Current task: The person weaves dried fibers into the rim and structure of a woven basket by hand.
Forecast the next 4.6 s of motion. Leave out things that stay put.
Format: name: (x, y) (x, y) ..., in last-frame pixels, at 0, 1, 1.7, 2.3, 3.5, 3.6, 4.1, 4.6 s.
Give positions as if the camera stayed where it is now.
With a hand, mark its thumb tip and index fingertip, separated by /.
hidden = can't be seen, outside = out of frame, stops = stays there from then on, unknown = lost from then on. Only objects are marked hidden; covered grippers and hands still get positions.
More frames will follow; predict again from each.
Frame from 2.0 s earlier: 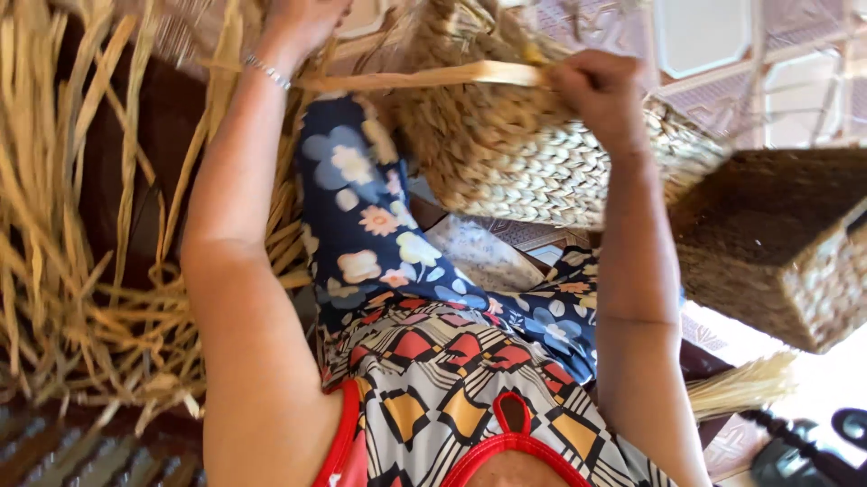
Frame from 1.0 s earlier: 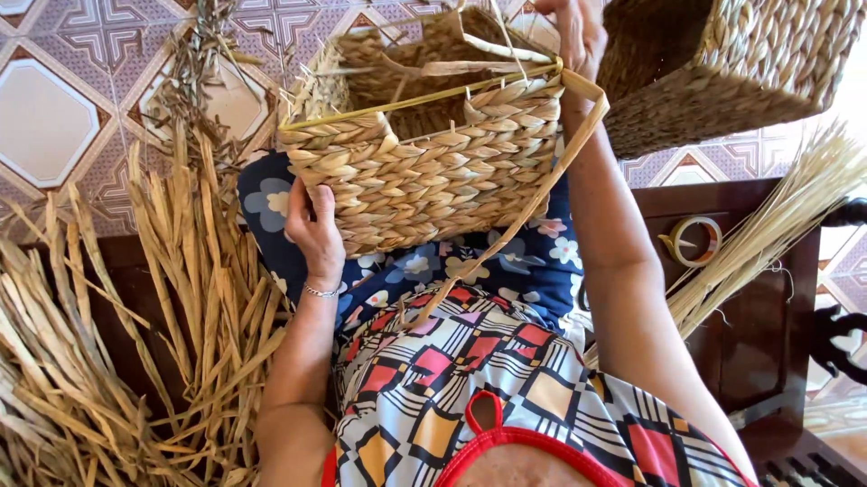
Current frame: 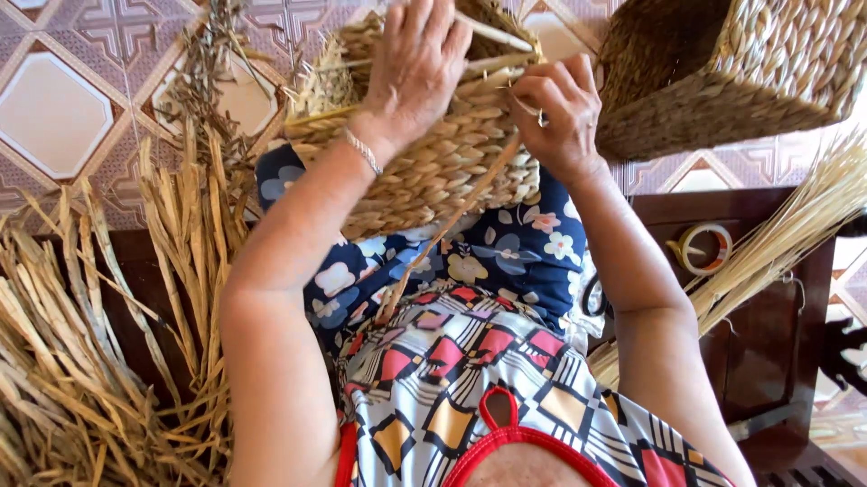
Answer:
left hand: (464, 45)/(457, 24) (464, 58)/(457, 58) (446, 5)/(441, 30) (447, 30)/(444, 31) (494, 52)/(500, 46) (496, 48)/(493, 52) (492, 48)/(501, 49) (484, 44)/(487, 26)
right hand: (515, 88)/(522, 84) (488, 100)/(482, 80) (487, 104)/(480, 83) (488, 105)/(483, 81) (485, 112)/(478, 85) (489, 115)/(478, 87) (486, 89)/(503, 79) (513, 71)/(514, 78)

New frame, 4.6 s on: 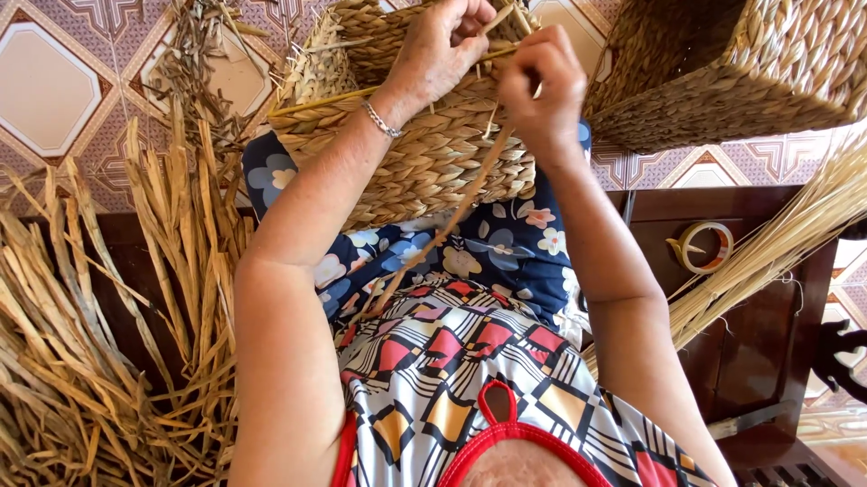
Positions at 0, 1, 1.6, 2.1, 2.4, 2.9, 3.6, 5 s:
unfinished woven basket: (410, 124) (409, 126) (402, 123) (405, 121) (403, 121) (397, 118) stops
long dried fiber strand: (463, 207) (465, 206) (484, 217) (484, 217) (484, 217) (479, 211) (587, 36) (330, 135)
left hand: (486, 37)/(490, 18) (481, 48)/(497, 11) (492, 77)/(495, 58) (515, 72)/(492, 77) (514, 70)/(498, 73) (534, 77)/(522, 68) (518, 170)/(524, 153) (431, 99)/(420, 62)
right hand: (515, 66)/(516, 74) (494, 70)/(511, 77) (564, 141)/(565, 116) (525, 184)/(513, 188) (532, 183)/(528, 190) (651, 109)/(624, 60) (555, 53)/(545, 50) (487, 85)/(484, 74)

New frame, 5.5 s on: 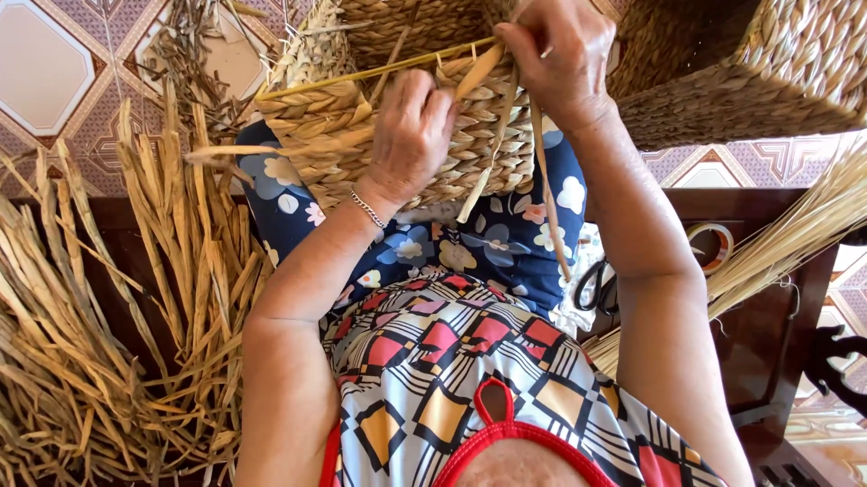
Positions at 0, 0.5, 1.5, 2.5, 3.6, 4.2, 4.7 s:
long dried fiber strand: (359, 135) (364, 160) (294, 245) (384, 154) (420, 133) (438, 130) (437, 128)
left hand: (455, 103)/(449, 91) (504, 116)/(506, 90) (487, 70)/(482, 67) (413, 79)/(393, 78) (414, 78)/(426, 66) (438, 119)/(456, 93) (454, 61)/(474, 48)
right hand: (506, 26)/(527, 25) (493, 29)/(495, 36) (498, 42)/(499, 38) (479, 38)/(486, 40) (462, 84)/(481, 82) (480, 92)/(464, 53) (480, 99)/(461, 59)

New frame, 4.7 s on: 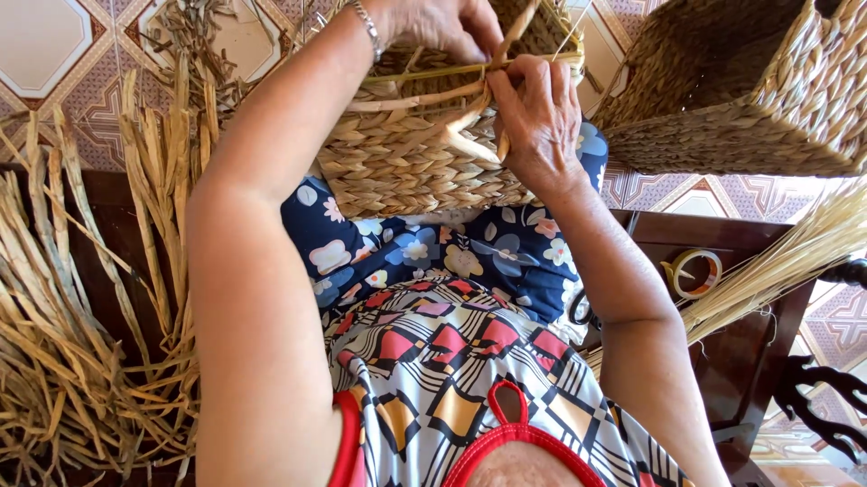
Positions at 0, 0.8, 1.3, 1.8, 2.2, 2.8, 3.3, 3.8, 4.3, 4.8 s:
long dried fiber strand: (467, 135) (471, 63) (436, 59) (410, 56) (461, 67) (446, 73) (457, 79) (494, 71) (655, 48) (676, 93)
right hand: (506, 111)/(494, 71) (517, 93)/(530, 95) (508, 90)/(515, 49) (597, 63)/(610, 34) (538, 59)/(541, 58) (562, 66)/(585, 27) (520, 84)/(517, 81) (493, 74)/(499, 43) (575, 54)/(566, 48) (580, 79)/(567, 84)

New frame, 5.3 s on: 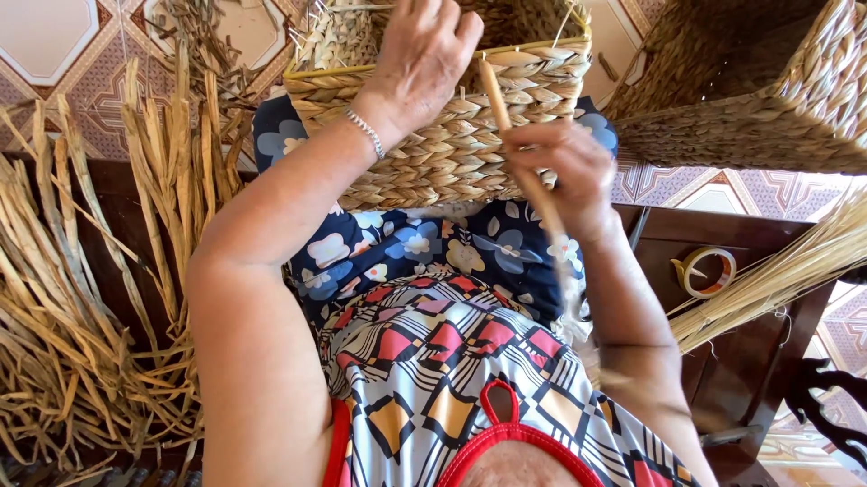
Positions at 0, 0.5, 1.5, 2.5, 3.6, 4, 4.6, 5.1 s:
long dried fiber strand: (545, 206) (498, 201) (506, 204) stops
left hand: (462, 29)/(454, 30) (485, 83)/(511, 32) (506, 22)/(519, 22) (502, 48)/(501, 50) (513, 51)/(525, 31) (473, 15)/(488, 6) (513, 8)/(508, 18) (501, 64)/(503, 58)
right hand: (506, 157)/(517, 163) (503, 134)/(504, 104) (513, 96)/(514, 67) (516, 102)/(514, 67) (513, 76)/(528, 79) (572, 126)/(559, 129) (517, 125)/(537, 74) (516, 112)/(518, 78)

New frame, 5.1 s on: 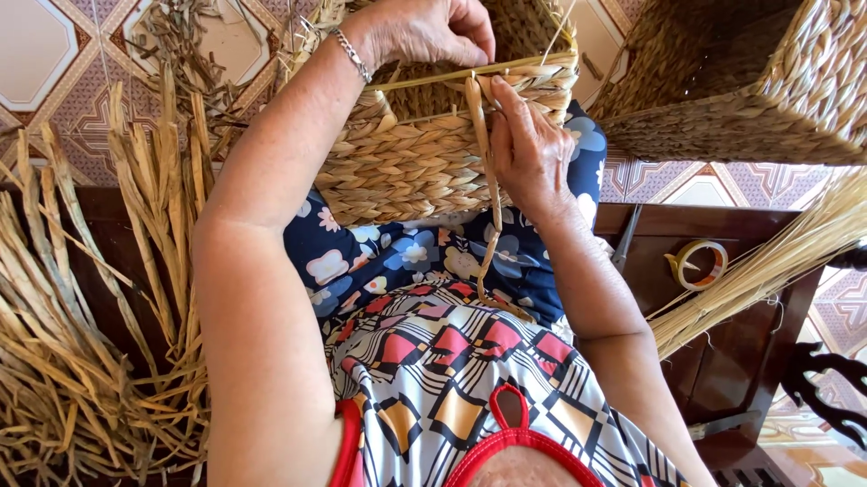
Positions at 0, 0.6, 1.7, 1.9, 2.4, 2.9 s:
left hand: (484, 65)/(487, 59) (493, 62)/(492, 60) (494, 65)/(503, 58) (506, 62)/(506, 61) (515, 93)/(517, 65) (510, 90)/(517, 68)
right hand: (501, 112)/(501, 79) (503, 104)/(510, 85) (593, 105)/(578, 85) (563, 106)/(582, 59) (551, 112)/(549, 101) (573, 101)/(567, 97)

